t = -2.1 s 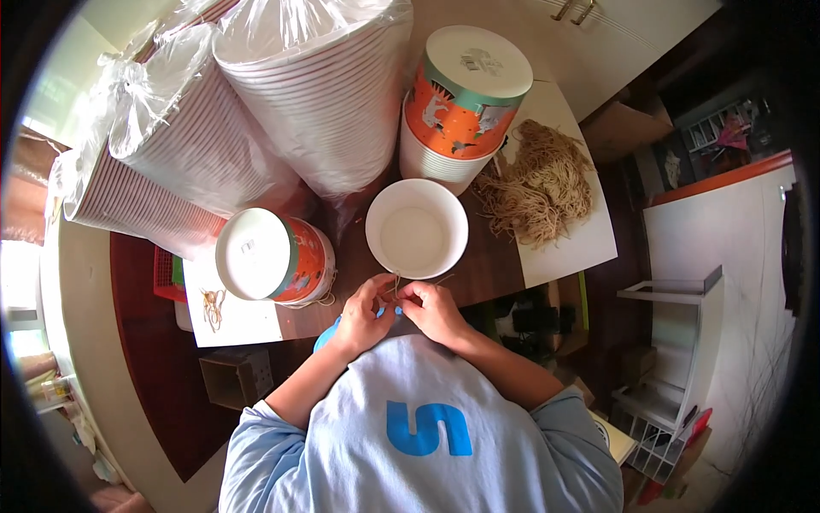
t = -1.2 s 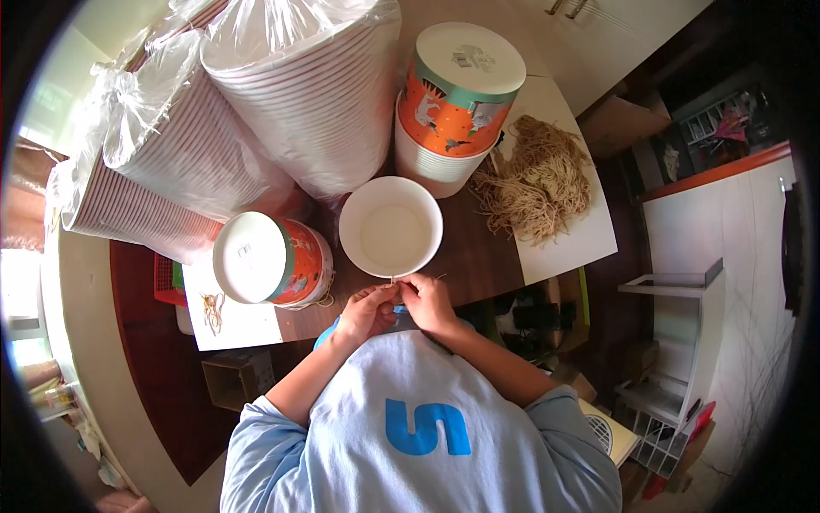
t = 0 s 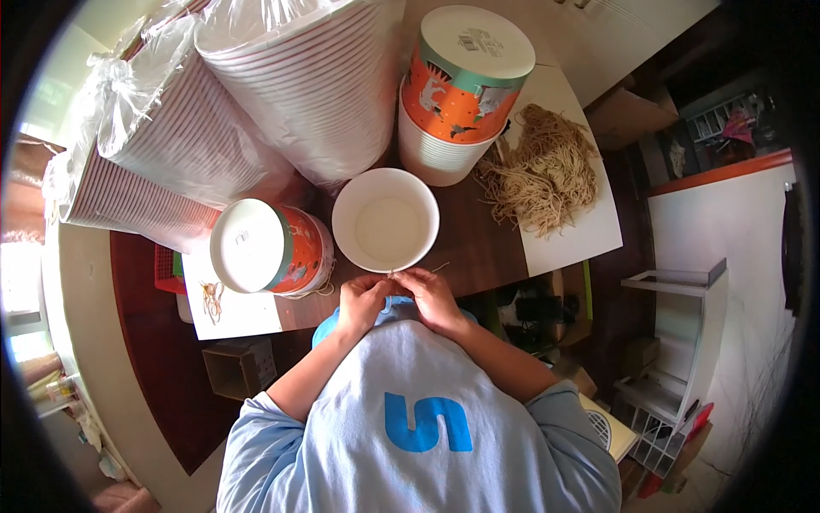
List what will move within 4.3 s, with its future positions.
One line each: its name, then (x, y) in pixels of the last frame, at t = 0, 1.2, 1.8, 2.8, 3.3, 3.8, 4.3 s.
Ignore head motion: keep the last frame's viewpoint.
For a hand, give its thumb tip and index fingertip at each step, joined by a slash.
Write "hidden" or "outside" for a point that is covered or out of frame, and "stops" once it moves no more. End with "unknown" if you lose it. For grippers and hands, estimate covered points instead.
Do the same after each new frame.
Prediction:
paper bucket with white interior: (386, 221) (390, 219) (389, 219) (379, 222) (374, 225) (367, 227) (381, 245)
piece of tan twine: (389, 276) (388, 277) (391, 279) (386, 278) (389, 283) (390, 293) (399, 303)
left hand: (388, 278)/(393, 284) (390, 287)/(385, 277) (382, 288)/(383, 282) (375, 283)/(379, 282) (376, 284)/(381, 288) (384, 305)/(389, 303) (375, 323)/(382, 324)
right hand: (400, 271)/(389, 272) (396, 273)/(389, 275) (399, 272)/(389, 272) (395, 269)/(392, 267) (403, 266)/(408, 263) (398, 292)/(393, 283) (425, 282)/(426, 279)

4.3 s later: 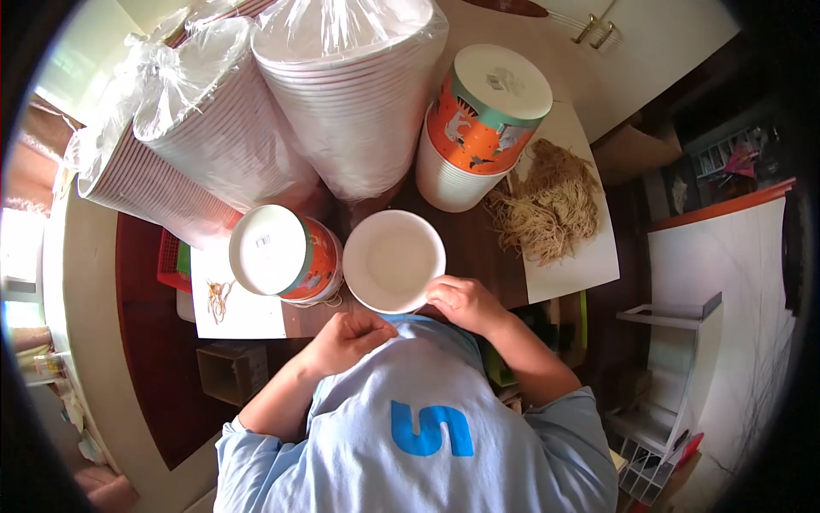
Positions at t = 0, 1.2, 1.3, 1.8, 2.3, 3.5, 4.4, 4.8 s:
paper bucket with white interior: (395, 262) (436, 265) (437, 266) (436, 261) (437, 261) (442, 274) (450, 274) (452, 270)
piece of tan twine: (407, 317) (426, 287) (430, 283) (400, 294) (417, 294) (402, 254) (413, 250) (417, 264)
left hand: (385, 334)/(390, 335) (389, 300)/(397, 314) (391, 303)/(396, 315) (394, 298)/(398, 308) (412, 294)/(414, 301) (399, 263)/(397, 255) (410, 260)/(401, 256) (403, 275)/(397, 260)
right hand: (434, 300)/(434, 297) (447, 270)/(449, 271) (447, 276)/(448, 268) (402, 300)/(397, 287) (426, 295)/(426, 290) (428, 239)/(431, 238) (426, 245)/(430, 244) (429, 256)/(431, 253)

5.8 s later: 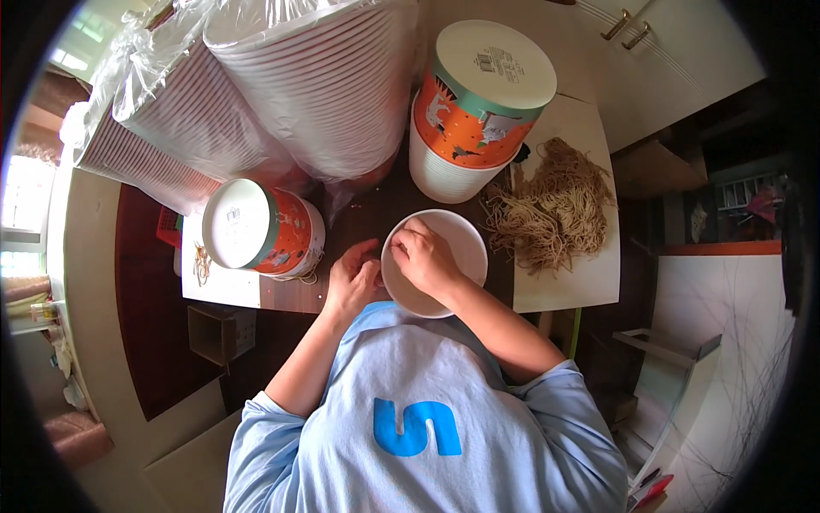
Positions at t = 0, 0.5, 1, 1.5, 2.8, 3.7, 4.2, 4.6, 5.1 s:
paper bucket with white interior: (434, 263) (435, 251) (435, 248) (439, 235) (430, 245) (431, 246) (432, 246) (431, 246) (401, 230)
piece of tan twine: (387, 258) (389, 266) (388, 269) (389, 270) (388, 278) (387, 289) stops
left hand: (376, 262)/(376, 243) (378, 266)/(380, 263) (383, 272)/(384, 260) (372, 284)/(377, 284) (378, 280)/(382, 281) (380, 297)/(380, 290) (380, 299)/(380, 293) (376, 297)/(375, 291) (379, 291)/(378, 290)
right hand: (396, 246)/(398, 246) (391, 275)/(394, 261) (400, 293)/(396, 270) (417, 282)/(416, 256) (396, 285)/(399, 280) (398, 299)/(403, 292) (399, 297)/(405, 294) (400, 303)/(405, 301) (400, 296)/(402, 290)

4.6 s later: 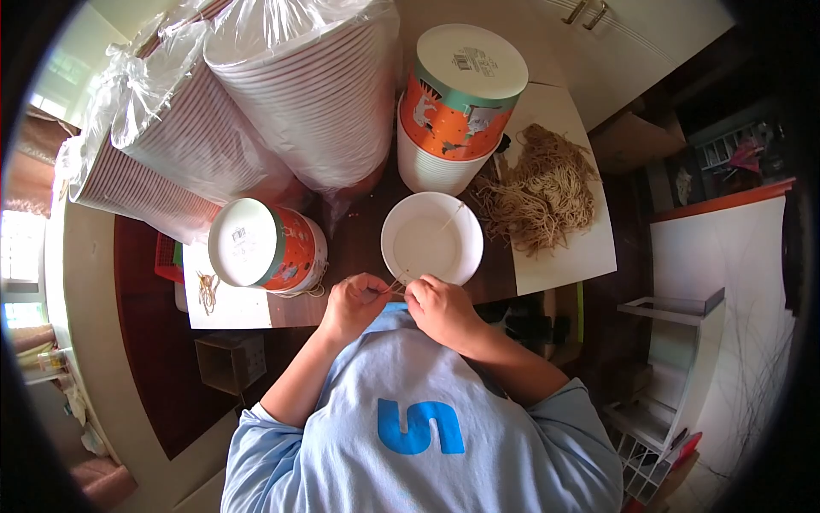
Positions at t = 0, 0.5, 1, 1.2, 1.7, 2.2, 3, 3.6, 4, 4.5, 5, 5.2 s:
paper bucket with white interior: (432, 241) (401, 230) (393, 234) (392, 231) (392, 231) (391, 232) (389, 233) (390, 234) (392, 233) (388, 232) (385, 247) (388, 250)
piece of tan twine: (397, 283) (395, 285) (387, 288) (386, 287) (389, 286) (388, 284) (381, 287) (382, 285) (381, 284) (372, 286) (373, 281) (359, 260)
left hand: (386, 297)/(384, 292) (387, 291)/(387, 291) (382, 295)/(380, 294) (382, 294)/(379, 293) (385, 299)/(384, 289) (381, 299)/(384, 291) (374, 290)/(379, 284) (371, 288)/(377, 284) (371, 288)/(375, 287) (369, 298)/(371, 297) (370, 294)/(368, 298) (358, 283)/(358, 288)
right hand: (410, 300)/(415, 297) (408, 294)/(409, 287) (394, 294)/(388, 293) (396, 289)/(388, 289) (398, 286)/(386, 286) (399, 281)/(387, 285) (396, 290)/(388, 286) (393, 293)/(390, 290) (397, 288)/(398, 286) (393, 308)/(397, 289) (383, 301)/(385, 297) (389, 301)/(392, 301)

